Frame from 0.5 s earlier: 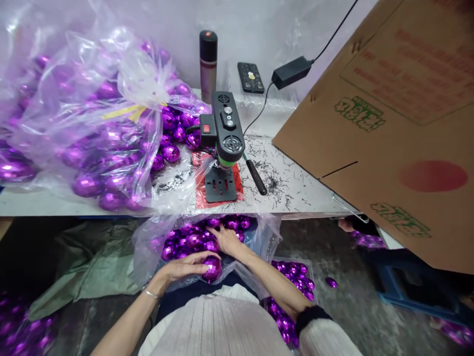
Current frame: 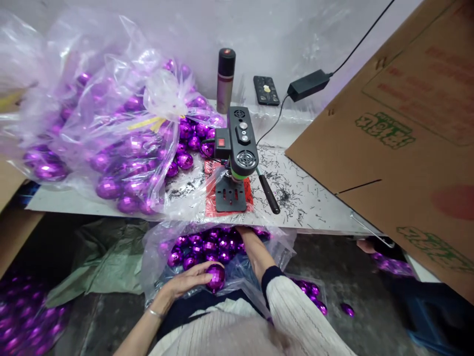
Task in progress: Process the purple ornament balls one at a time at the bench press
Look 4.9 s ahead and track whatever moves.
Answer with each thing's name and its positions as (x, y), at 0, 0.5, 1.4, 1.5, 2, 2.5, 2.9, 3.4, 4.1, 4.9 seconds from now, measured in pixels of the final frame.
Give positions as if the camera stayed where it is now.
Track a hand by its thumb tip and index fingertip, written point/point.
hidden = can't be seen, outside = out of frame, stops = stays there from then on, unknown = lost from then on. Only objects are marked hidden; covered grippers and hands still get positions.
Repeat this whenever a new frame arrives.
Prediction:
black press lever handle: (269, 194) (269, 194) (269, 194) (269, 194) (269, 194) (260, 207) (258, 210) (253, 211) (266, 206) (268, 203)
purple ornament ball: (216, 277) (210, 225) (223, 189) (228, 188) (231, 191) (233, 190) (232, 190) (232, 190) (225, 237) hidden
left hand: (213, 278)/(223, 269) (208, 226)/(213, 216) (230, 194)/(221, 180) (231, 195)/(223, 180) (236, 197)/(229, 181) (236, 198)/(230, 181) (237, 198)/(230, 182) (237, 198)/(231, 182) (221, 221)/(207, 193) (205, 183)/(207, 179)

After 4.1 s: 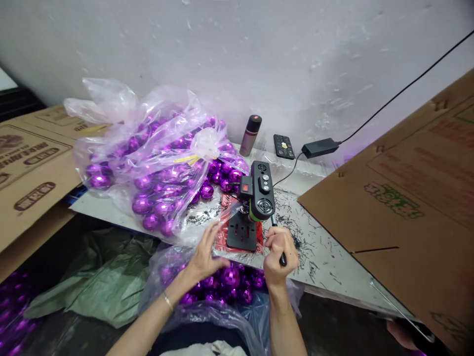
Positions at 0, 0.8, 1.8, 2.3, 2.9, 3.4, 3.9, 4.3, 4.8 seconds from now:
black press lever handle: (280, 250) (281, 248) (285, 245) (273, 252) (270, 253) (270, 254) (280, 250) (277, 249) (276, 250)
purple ornament ball: hidden (225, 217) (244, 227) (245, 225) (245, 226) (245, 227) (238, 275) hidden hidden
purple ornament ball: hidden hidden hidden hidden hidden hidden hidden (204, 185) (213, 191)
left hand: (230, 256)/(221, 223) (222, 214)/(223, 210) (245, 235)/(241, 217) (246, 234)/(243, 216) (247, 235)/(243, 217) (248, 234)/(244, 216) (235, 266)/(229, 234) (216, 187)/(210, 184) (219, 195)/(214, 183)
right hand: (277, 237)/(265, 250) (278, 233)/(267, 248) (281, 227)/(271, 243) (272, 240)/(261, 250) (270, 248)/(258, 252) (271, 244)/(260, 251) (277, 237)/(264, 250) stops

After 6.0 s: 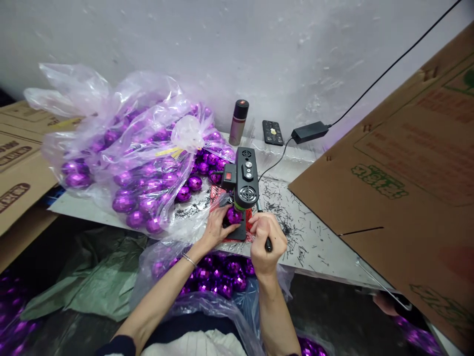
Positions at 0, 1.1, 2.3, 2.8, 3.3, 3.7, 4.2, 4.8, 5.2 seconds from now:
black press lever handle: (267, 236) (256, 241) (261, 240) (262, 238) (263, 238) (263, 238) (256, 242) (255, 241) (267, 235)
purple ornament ball: (183, 194) (183, 194) (181, 193) (199, 205) (227, 214) (233, 216) stops
left hand: (238, 224)/(232, 206) (238, 226)/(233, 207) (192, 194)/(186, 183) (196, 201)/(200, 194) (233, 220)/(225, 205) (238, 224)/(231, 207) stops
right hand: (261, 221)/(250, 235) (255, 236)/(244, 240) (259, 224)/(247, 239) (260, 224)/(247, 239) (260, 223)/(249, 239) (260, 224)/(248, 238) (254, 234)/(243, 239) (254, 236)/(242, 240) (263, 222)/(250, 235)

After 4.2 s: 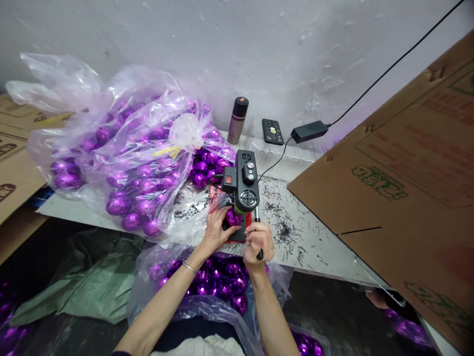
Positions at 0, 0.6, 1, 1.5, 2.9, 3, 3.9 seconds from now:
black press lever handle: (258, 244) (257, 243) (271, 238) (262, 243) (264, 242) (260, 243) (254, 241)
left hand: (239, 225)/(232, 207) (239, 224)/(232, 207) (238, 226)/(231, 208) (200, 188)/(192, 178) (238, 225)/(231, 207) stops
right hand: (257, 237)/(245, 241) (256, 239)/(243, 242) (266, 225)/(253, 239) (259, 231)/(248, 243) (262, 230)/(248, 241) (260, 233)/(246, 241) (254, 238)/(242, 243)

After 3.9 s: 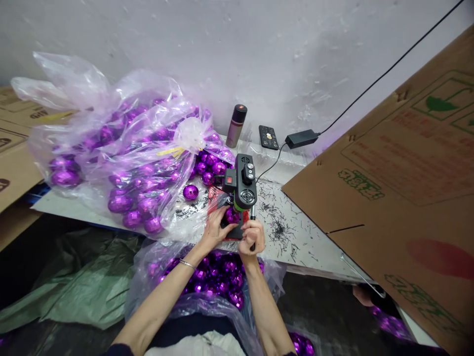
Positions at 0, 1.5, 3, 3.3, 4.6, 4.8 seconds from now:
black press lever handle: (252, 237) (266, 235) (266, 227) stops
purple ornament ball: (191, 193) (207, 204) hidden hidden hidden hidden
purple ornament ball: hidden hidden (194, 181) (196, 179) (229, 217) (229, 217)
left hand: (236, 224)/(230, 208) (200, 198)/(207, 196) (196, 188)/(194, 178) (202, 183)/(194, 174) (231, 227)/(226, 211) (232, 226)/(228, 210)
right hand: (253, 235)/(241, 240) (263, 221)/(251, 235) unknown

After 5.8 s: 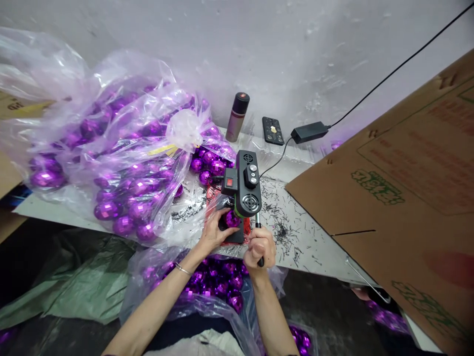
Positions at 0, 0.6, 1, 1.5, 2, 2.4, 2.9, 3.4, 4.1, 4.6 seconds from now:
black press lever handle: (260, 249) (259, 249) (259, 251) (267, 248) (265, 250) (274, 247) (274, 248) (273, 250) (259, 249) (257, 249)
purple ornament ball: (233, 219) (233, 218) (234, 217) (222, 252) hidden hidden hidden hidden hidden hidden
purple ornament ball: hidden hidden hidden (204, 178) (213, 182) (207, 210) (227, 216) (232, 217) stops
left hand: (237, 227)/(230, 210) (237, 228)/(231, 210) (237, 226)/(230, 209) (216, 226)/(209, 204) (216, 176)/(211, 179) (206, 208)/(205, 197) (230, 220)/(223, 207) (234, 226)/(229, 208) stops
right hand: (258, 245)/(247, 249) (258, 246)/(246, 249) (259, 241)/(247, 249) (266, 235)/(252, 249) (263, 237)/(251, 251) (270, 229)/(257, 247) (271, 228)/(257, 246) (268, 232)/(255, 248) (259, 244)/(245, 247) (258, 244)/(244, 248)

